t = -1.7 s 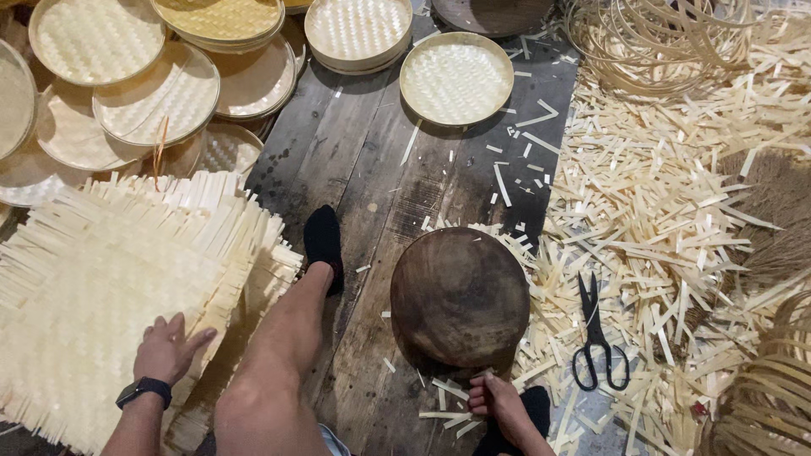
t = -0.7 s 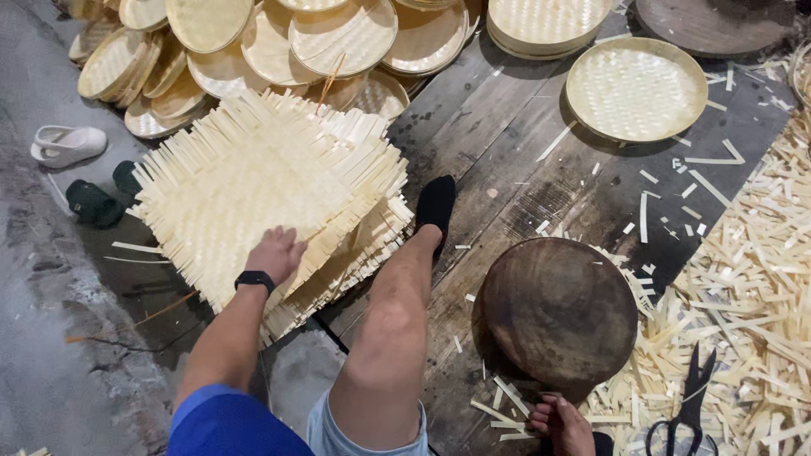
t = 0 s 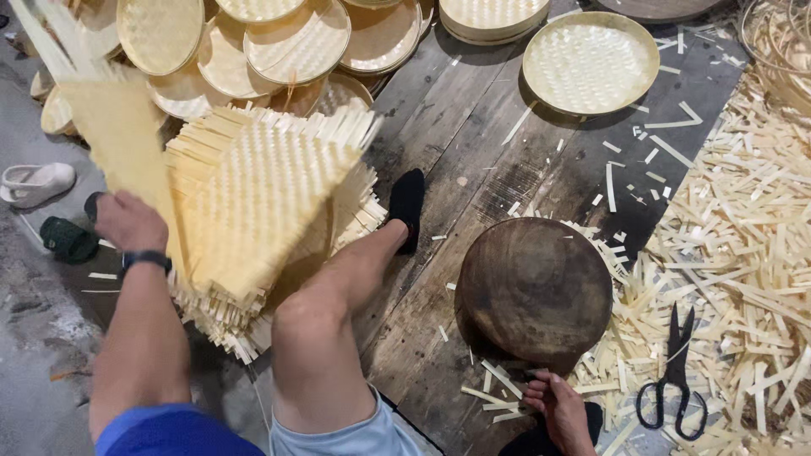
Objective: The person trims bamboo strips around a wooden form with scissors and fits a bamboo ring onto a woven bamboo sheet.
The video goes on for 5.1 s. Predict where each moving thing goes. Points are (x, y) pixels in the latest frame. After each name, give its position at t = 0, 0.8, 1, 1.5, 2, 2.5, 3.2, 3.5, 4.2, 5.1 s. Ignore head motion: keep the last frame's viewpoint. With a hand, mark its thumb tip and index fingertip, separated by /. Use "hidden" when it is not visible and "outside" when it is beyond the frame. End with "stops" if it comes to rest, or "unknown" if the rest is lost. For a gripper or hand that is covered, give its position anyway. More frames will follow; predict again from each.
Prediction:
woven bamboo sheet: (117, 139) (572, 249) (532, 308) (539, 300) (545, 287) (548, 286) (555, 293) (550, 288) (559, 292) (561, 298)
thin bamboo ring: hidden hidden hidden hidden hidden hidden outside outside hidden (670, 346)
left hand: (189, 183)/(193, 188) (489, 324)/(492, 315) (491, 379)/(503, 364) (495, 305)/(470, 258) (495, 341)/(517, 299) (487, 357)/(533, 315) (498, 372)/(543, 329) (496, 371)/(540, 326) (550, 366)/(562, 315) (551, 252)/(551, 273)
right hand: (555, 372)/(536, 373) (667, 403)/(619, 374) (618, 392)/(609, 384) (595, 362)/(627, 357) (571, 343)/(612, 338) (574, 343)/(617, 339) outside outside unknown

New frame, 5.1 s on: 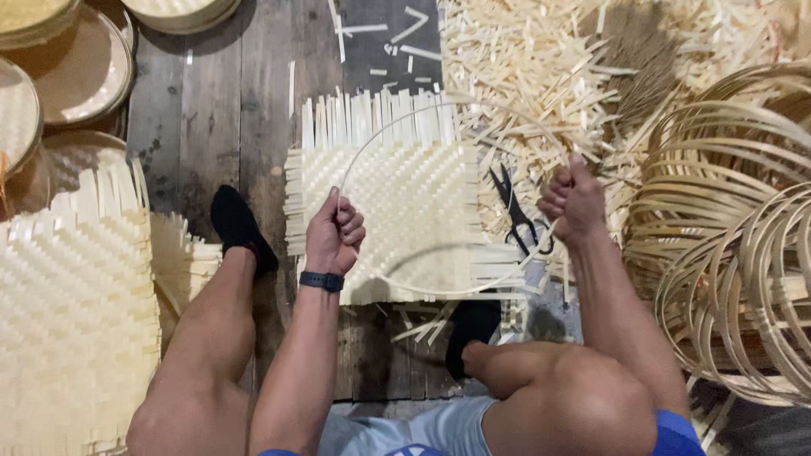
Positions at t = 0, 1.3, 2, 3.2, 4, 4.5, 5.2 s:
woven bamboo sheet: (393, 215) (393, 215) (393, 215) (393, 215) (393, 215) (393, 215) (392, 199)
thin bamboo ring: (454, 198) (477, 311) (417, 202) (385, 221) (387, 224) (387, 223) (393, 205)
left hand: (333, 187)/(345, 204) (361, 171)/(380, 236) (293, 162)/(308, 188) (318, 233)/(312, 226) (320, 234)/(315, 230) (317, 237)/(313, 235) (374, 150)/(373, 145)
right hand: (574, 156)/(566, 186) (398, 229)/(428, 218) (537, 142)/(511, 155) (452, 220)/(457, 209) (455, 222)/(458, 221) (455, 219)/(457, 217) (361, 282)/(359, 245)

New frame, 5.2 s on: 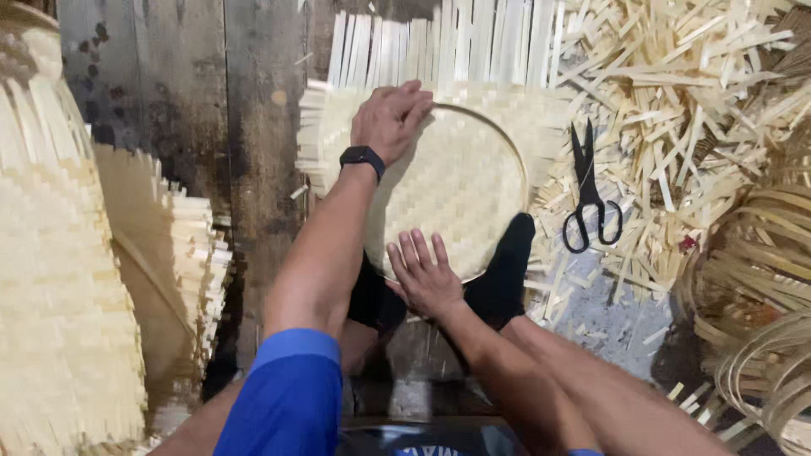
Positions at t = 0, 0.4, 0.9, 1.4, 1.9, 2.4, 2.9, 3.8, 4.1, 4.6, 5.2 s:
woven bamboo sheet: (444, 184) (443, 186) (430, 189) (429, 201) (425, 209) (412, 220) (412, 222) (402, 189) (431, 190) (446, 209) (453, 248)
thin bamboo ring: (444, 193) (439, 201) (428, 201) (427, 211) (423, 215) (428, 213) (430, 215) (402, 192) (430, 193) (444, 214) (458, 217)
left hand: (428, 103)/(426, 90) (425, 105)/(427, 99) (428, 107)/(425, 106) (427, 108)/(419, 117) (420, 109)/(411, 123) (339, 157)/(338, 162) (330, 169)/(336, 181) (318, 181)/(297, 180) (330, 199)/(319, 194) (348, 180)/(364, 168) (333, 191)/(349, 192)
right hand: (389, 283)/(392, 242) (391, 280)/(387, 247) (445, 121)/(446, 103) (493, 124)/(491, 136) (476, 117)/(483, 122) (352, 137)/(379, 143) (348, 141)/(379, 135) (600, 201)/(610, 193) (609, 262)/(615, 251) (530, 203)/(539, 213) (576, 211)/(546, 210)

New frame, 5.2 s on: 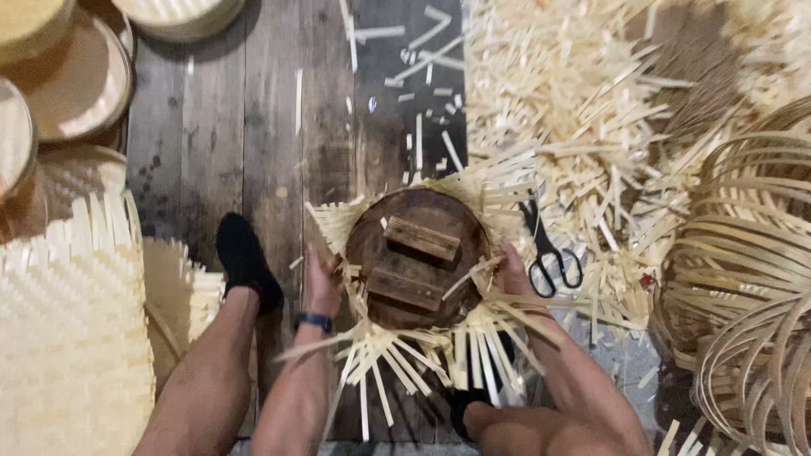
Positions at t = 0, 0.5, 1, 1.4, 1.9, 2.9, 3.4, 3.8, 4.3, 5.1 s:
woven bamboo sheet: (412, 285) (426, 279) (420, 275) (420, 274) (416, 274) (412, 281) (392, 273) (399, 270) stops
round dark wooden form: (416, 260) (419, 263) (413, 254) (414, 250) (412, 252) (410, 262) (395, 255) stops
bunch of long bamboo strips: hidden hidden hidden hidden (511, 256) (668, 182) (441, 166) (532, 179) (482, 184) (460, 187)
few thin bamboo strips: hidden hidden hidden hidden hidden hidden (259, 291) (248, 292) (306, 256) (287, 233)
left hand: (305, 245)/(325, 249) (428, 218)/(418, 190) (424, 210)/(411, 179) (435, 311)/(422, 273) (433, 314)/(424, 277) (388, 296)/(411, 284) (405, 290)/(348, 262) (307, 279)/(296, 265) (282, 307)/(254, 297) (268, 323)/(247, 330)
right hand: (510, 242)/(490, 245) (489, 307)/(488, 305) (510, 303)/(517, 314) (528, 310)/(531, 316) (521, 315)/(529, 303) (596, 216)/(586, 223) (511, 192)/(508, 194) (494, 229)/(486, 230) (465, 244)/(457, 248) (452, 257)/(445, 262)

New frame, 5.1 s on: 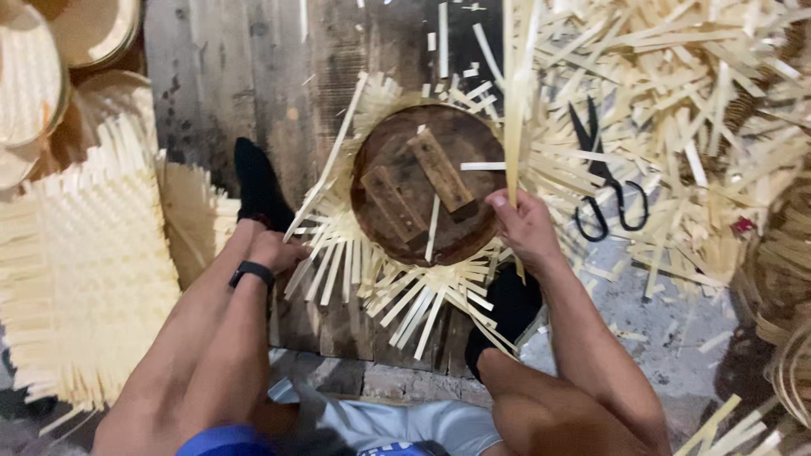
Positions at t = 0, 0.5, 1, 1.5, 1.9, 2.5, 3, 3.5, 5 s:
woven bamboo sheet: (422, 213) (422, 213) (422, 213) (422, 213) (422, 213) (422, 213) (464, 182) (461, 193) (441, 192)
round dark wooden form: (428, 185) (428, 185) (428, 185) (428, 185) (428, 185) (428, 185) (479, 172) (476, 179) (454, 181)
black scissors: (601, 174) (601, 174) (601, 174) (601, 174) (601, 174) (601, 174) (601, 174) (601, 174) (549, 158)
bunch of long bamboo strips: (516, 108) (485, 111) (414, 276) (510, 171) (595, 154) (710, 202) outside outside hidden
few thin bamboo strips: (327, 158) (296, 153) (250, 186) (294, 162) (409, 223) hidden hidden hidden hidden
left hand: (309, 249)/(292, 253) (246, 212)/(252, 207) (284, 218)/(283, 209) (331, 230)/(332, 232) (380, 283)/(372, 282) (560, 336)/(565, 283) (467, 204)/(450, 176) (471, 212)/(447, 175) (492, 202)/(470, 152)
right hand: (495, 199)/(487, 204) (481, 212)/(478, 216) (460, 302)/(461, 287) (504, 246)/(504, 244) (561, 224)/(538, 231) (656, 309)/(646, 306) outside (735, 444)/(801, 450) (557, 203)/(590, 195)

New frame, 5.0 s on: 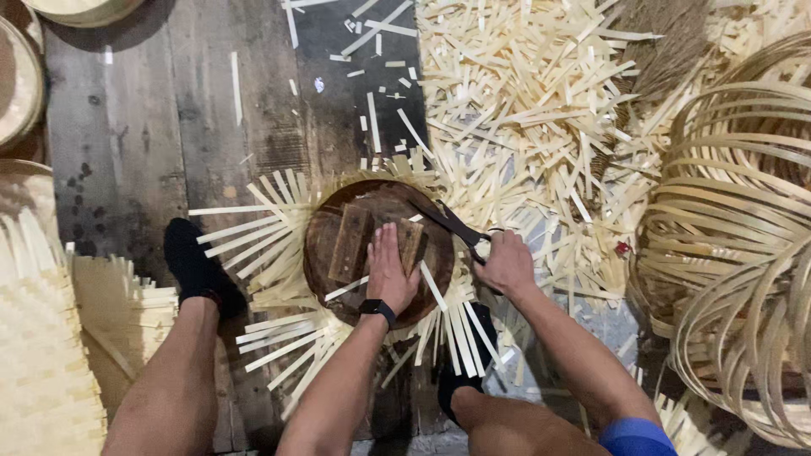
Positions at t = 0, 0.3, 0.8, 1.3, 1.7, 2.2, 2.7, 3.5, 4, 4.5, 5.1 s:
round dark wooden form: (379, 253) (379, 254) (380, 256) (383, 259) (381, 262) (377, 264) (381, 279) (377, 263) stops
black scissors: (461, 231) (469, 223) (467, 223) (464, 216) (475, 221) (468, 221) (465, 230) (463, 225) (462, 232) (463, 224) (464, 221)
left hand: (418, 266)/(390, 223) (417, 268)/(392, 224) (404, 291)/(405, 236) (392, 290)/(412, 251) (384, 297)/(408, 268) (373, 301)/(400, 284) (422, 289)/(380, 253) (426, 279)/(373, 237) (417, 295)/(381, 238) (399, 302)/(392, 245) (384, 311)/(397, 261)
right hand: (474, 258)/(500, 248) (480, 241)/(499, 237) (473, 245)/(501, 238) (471, 231)/(498, 223) (485, 237)/(510, 232) (481, 233)/(503, 231) (481, 248)/(500, 242) (488, 214)/(484, 220) (486, 229)/(491, 225) (476, 237)/(491, 237) (486, 238)/(499, 232)

